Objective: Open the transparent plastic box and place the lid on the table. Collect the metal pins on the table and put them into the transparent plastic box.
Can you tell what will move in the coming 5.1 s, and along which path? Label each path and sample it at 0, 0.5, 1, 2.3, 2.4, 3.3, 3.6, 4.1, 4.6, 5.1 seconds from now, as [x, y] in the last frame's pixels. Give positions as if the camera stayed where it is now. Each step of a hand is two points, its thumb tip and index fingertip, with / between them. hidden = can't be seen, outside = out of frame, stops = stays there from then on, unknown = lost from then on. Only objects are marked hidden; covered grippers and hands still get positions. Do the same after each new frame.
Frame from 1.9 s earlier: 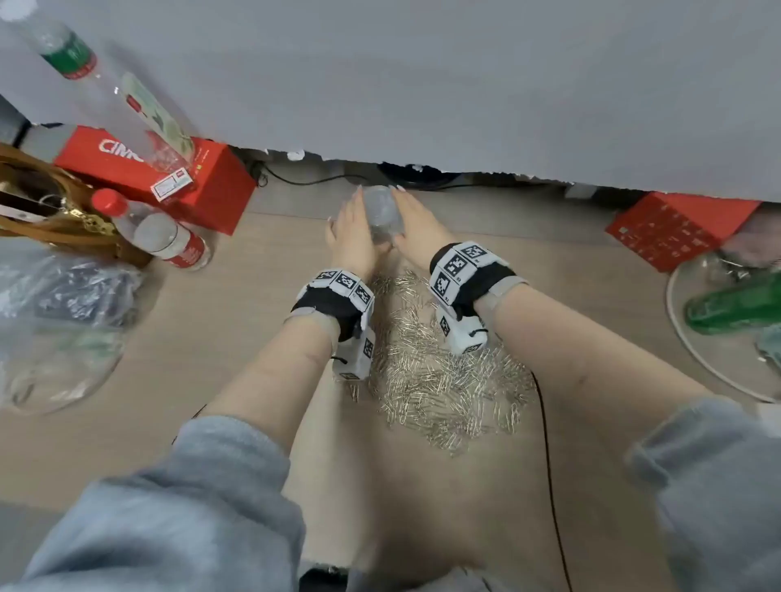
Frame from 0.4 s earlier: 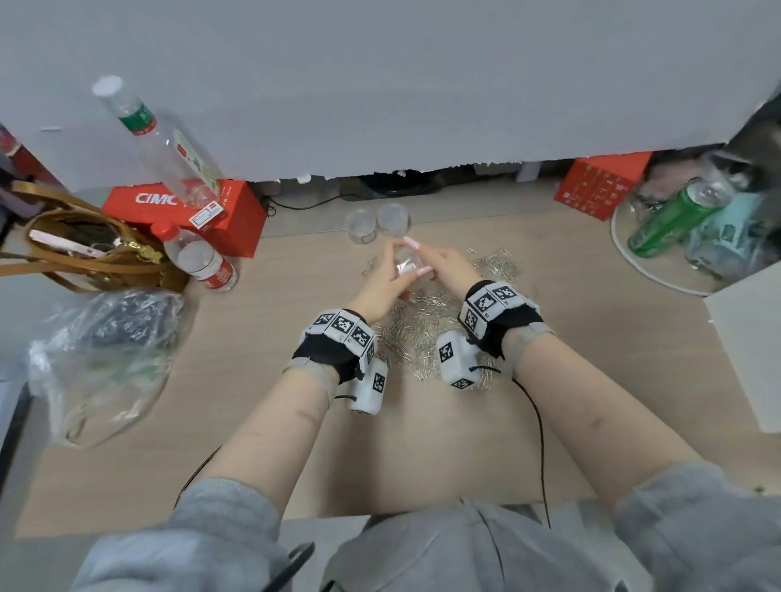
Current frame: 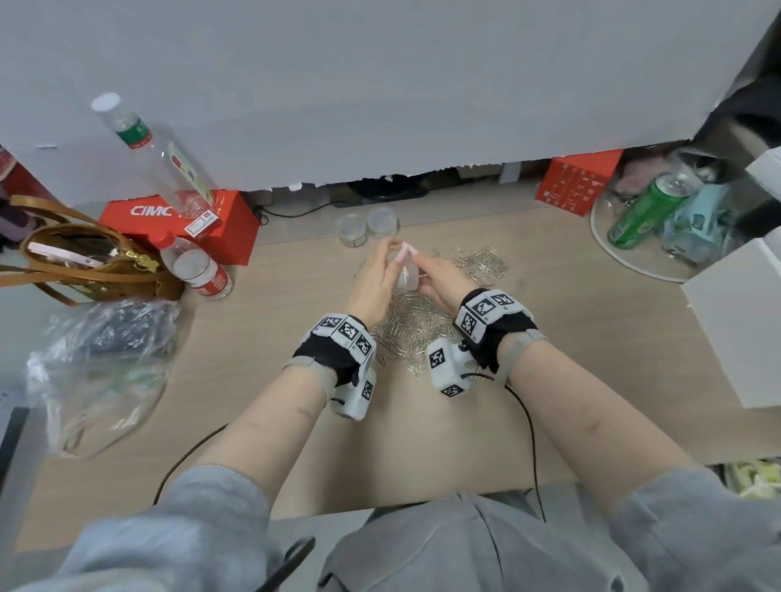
small round transparent plastic box: [406, 276] [403, 285] [439, 267] [407, 278] [393, 282] [379, 298] [386, 305] [385, 312] [391, 302] [393, 304]
round transparent plastic lid: [408, 267] [404, 269] [480, 248] [531, 234] stops
bunch of silver metal pins: [417, 320] [417, 320] [417, 320] [417, 320] [417, 320] [424, 315] [431, 306] [435, 286] [408, 282] [399, 289]
left hand: [407, 248]/[405, 241] [386, 252]/[398, 259] [423, 241]/[442, 259] [387, 263]/[405, 276] [373, 263]/[392, 279] [362, 277]/[381, 293] [369, 283]/[387, 297] [371, 287]/[388, 304] [378, 277]/[398, 290] [379, 278]/[402, 292]
right hand: [404, 252]/[392, 266] [400, 270]/[406, 247] [484, 231]/[477, 239] [474, 268]/[486, 248] [470, 267]/[483, 247] [427, 311]/[421, 286] [432, 303]/[426, 292] [433, 286]/[423, 276] [403, 288]/[391, 281] [398, 298]/[385, 290]

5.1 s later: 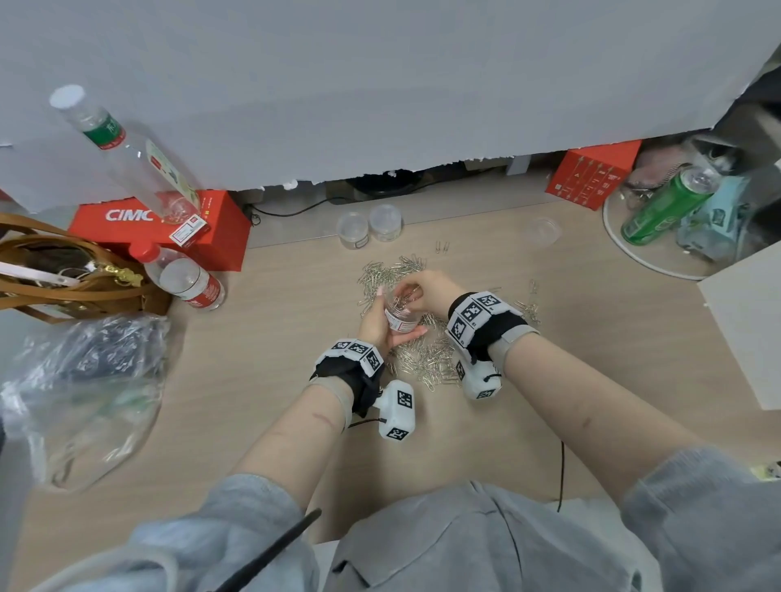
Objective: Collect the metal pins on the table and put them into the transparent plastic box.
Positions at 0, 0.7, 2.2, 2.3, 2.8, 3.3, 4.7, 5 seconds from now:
small round transparent plastic box: [403, 312] [401, 308] [386, 303] [378, 305] [359, 303] [360, 305] [453, 308] [468, 311]
bunch of silver metal pins: [409, 297] [422, 323] [422, 323] [422, 323] [404, 313] [406, 309] [513, 268] [537, 287]
left hand: [388, 286]/[412, 299] [385, 287]/[403, 295] [375, 287]/[389, 289] [367, 287]/[381, 289] [345, 289]/[363, 290] [346, 291]/[361, 292] [435, 298]/[450, 295] [453, 299]/[464, 293]
right hand: [409, 307]/[395, 298] [434, 267]/[427, 262] [418, 252]/[406, 255] [422, 257]/[424, 248] [382, 286]/[394, 250] [410, 330]/[392, 292] [469, 280]/[460, 280] [480, 294]/[470, 293]

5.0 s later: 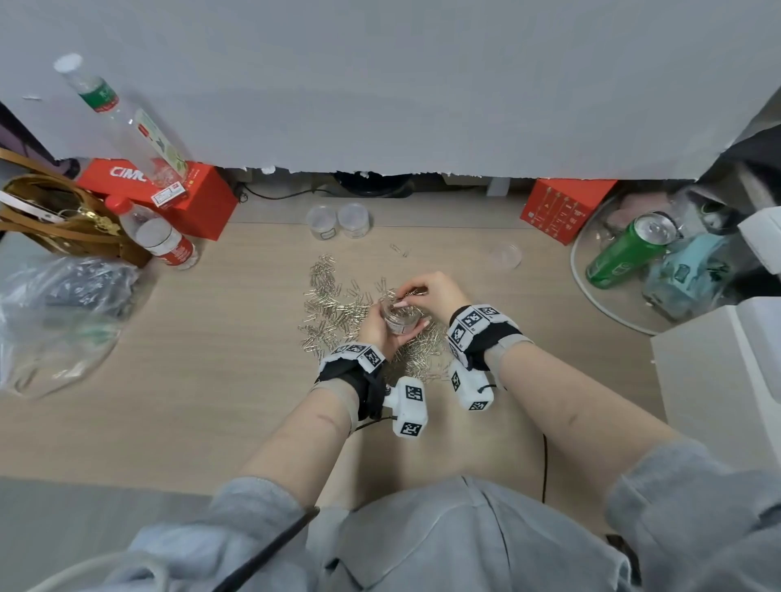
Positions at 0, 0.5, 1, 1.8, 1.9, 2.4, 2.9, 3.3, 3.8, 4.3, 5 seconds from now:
small round transparent plastic box: [400, 316] [400, 315] [396, 314] [382, 330] [378, 331] [358, 317] [355, 316] [358, 316] [352, 313] [354, 316] [376, 313]
bunch of silver metal pins: [411, 295] [406, 304] [386, 329] [386, 329] [391, 324] [346, 306] [353, 315] [342, 312] [351, 302] [370, 300] [382, 281]
left hand: [386, 302]/[403, 299] [386, 298]/[406, 296] [376, 294]/[394, 295] [366, 314]/[377, 316] [360, 316]/[373, 318] [339, 302]/[356, 305] [339, 296]/[357, 303] [340, 295]/[360, 304] [335, 291]/[358, 301] [337, 295]/[356, 305] [366, 296]/[381, 299]
right hand: [405, 300]/[398, 297] [404, 309]/[389, 306] [397, 299]/[385, 290] [464, 318]/[472, 298] [454, 319]/[464, 300] [422, 300]/[432, 283] [433, 303]/[460, 291] [373, 347]/[394, 303] [390, 327]/[387, 311] [394, 315]/[396, 306] [383, 298]/[380, 284]

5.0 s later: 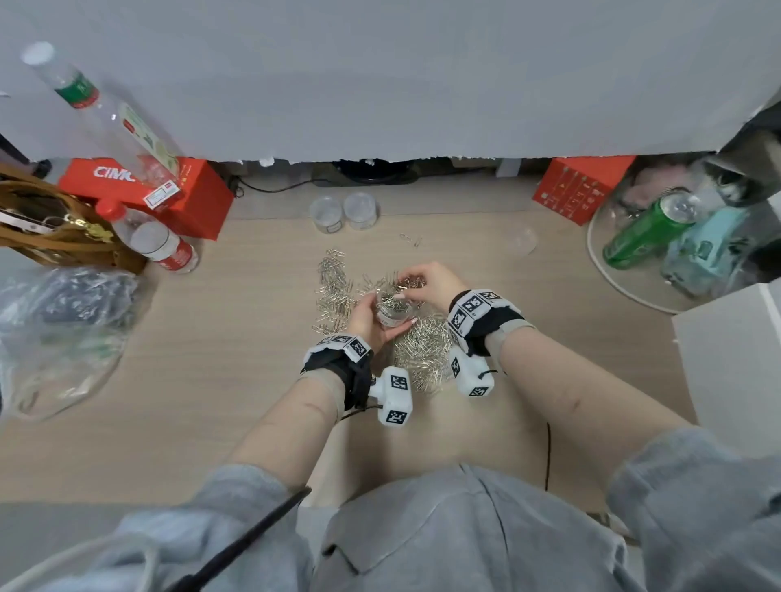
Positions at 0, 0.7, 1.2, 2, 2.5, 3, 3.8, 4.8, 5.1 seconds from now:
small round transparent plastic box: [393, 308] [415, 316] [424, 316] [383, 325] [344, 334] [346, 331] [361, 321] [399, 316] [405, 314]
bunch of silver metal pins: [411, 282] [428, 310] [409, 336] [409, 336] [389, 340] [380, 331] [399, 309] [443, 279] [427, 289]
left hand: [381, 292]/[396, 293] [400, 302]/[417, 302] [409, 304]/[432, 303] [370, 317]/[383, 311] [333, 325]/[346, 317] [333, 321]/[352, 317] [348, 312]/[366, 310] [383, 307]/[396, 306] [390, 299]/[405, 300]
right hand: [402, 293]/[397, 279] [407, 293]/[403, 292] [428, 261]/[419, 277] [469, 297]/[466, 295] [417, 335]/[440, 314] [389, 346]/[431, 305] [407, 316]/[405, 302] [437, 285]/[428, 272] [423, 298]/[410, 289]

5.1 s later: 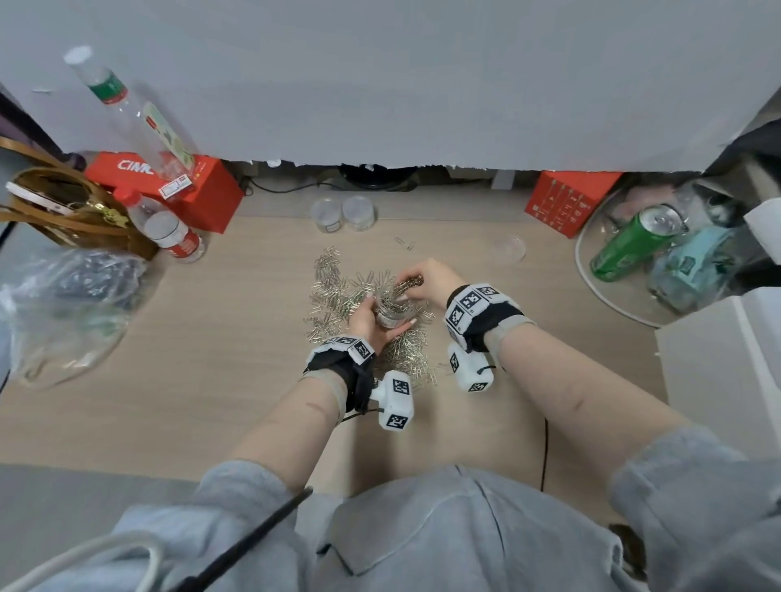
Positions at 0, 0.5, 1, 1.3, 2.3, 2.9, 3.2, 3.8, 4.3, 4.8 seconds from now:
small round transparent plastic box: [392, 310] [390, 316] [398, 309] [400, 308] [394, 306] [383, 294] [381, 291] [374, 291] [370, 294] [358, 290]
bunch of silver metal pins: [409, 283] [394, 295] [398, 299] [374, 326] stops
left hand: [377, 294]/[393, 298] [374, 304]/[391, 304] [383, 296]/[401, 299] [389, 283]/[403, 288] [376, 279]/[402, 283] [358, 263]/[387, 271] [354, 261]/[385, 269] [372, 292]/[379, 276] [366, 300]/[378, 273] [341, 283]/[367, 274]
right hand: [407, 294]/[396, 285] [396, 306]/[381, 295] [407, 306]/[387, 289] [414, 272]/[403, 267] [394, 293]/[394, 281] [375, 290]/[384, 267] [376, 273]/[379, 266] [384, 266]/[378, 265] [364, 264]/[369, 281] [356, 279]/[361, 274]

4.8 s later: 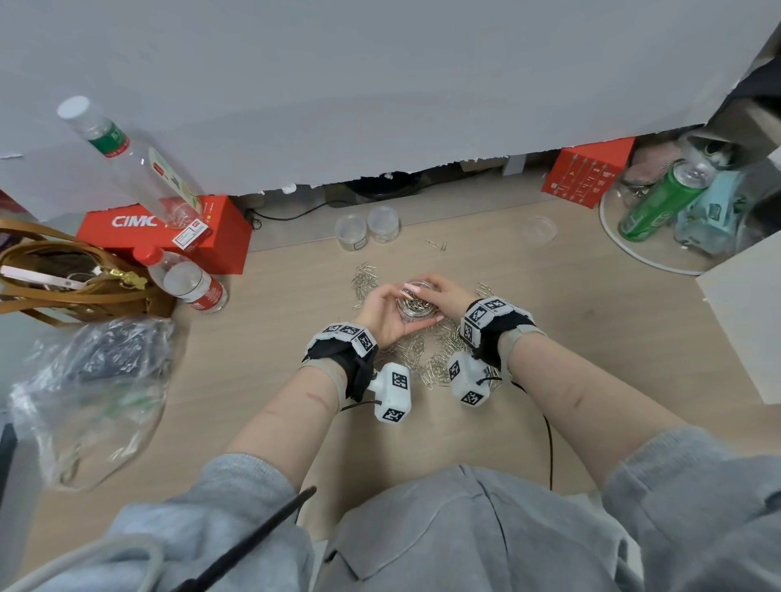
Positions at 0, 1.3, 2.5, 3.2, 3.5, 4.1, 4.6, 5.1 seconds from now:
small round transparent plastic box: [417, 302] [407, 301] [394, 304] [398, 304] [399, 307] [400, 304] [401, 303] [406, 305]
bunch of silver metal pins: [425, 339] [443, 325] [447, 290] [404, 288] [401, 294] [402, 294] [421, 339] [421, 339]
left hand: [404, 298]/[425, 284] [395, 279]/[399, 283] [376, 284]/[389, 286] [381, 277]/[388, 283] [384, 282]/[400, 287] [390, 287]/[402, 281] [388, 283]/[402, 286] [383, 279]/[409, 285]
right hand: [413, 291]/[411, 285] [446, 329]/[455, 303] [438, 292]/[437, 289] [402, 287]/[402, 280] [404, 295]/[403, 288] [406, 287]/[403, 274] [418, 273]/[413, 266] [406, 280]/[405, 271]

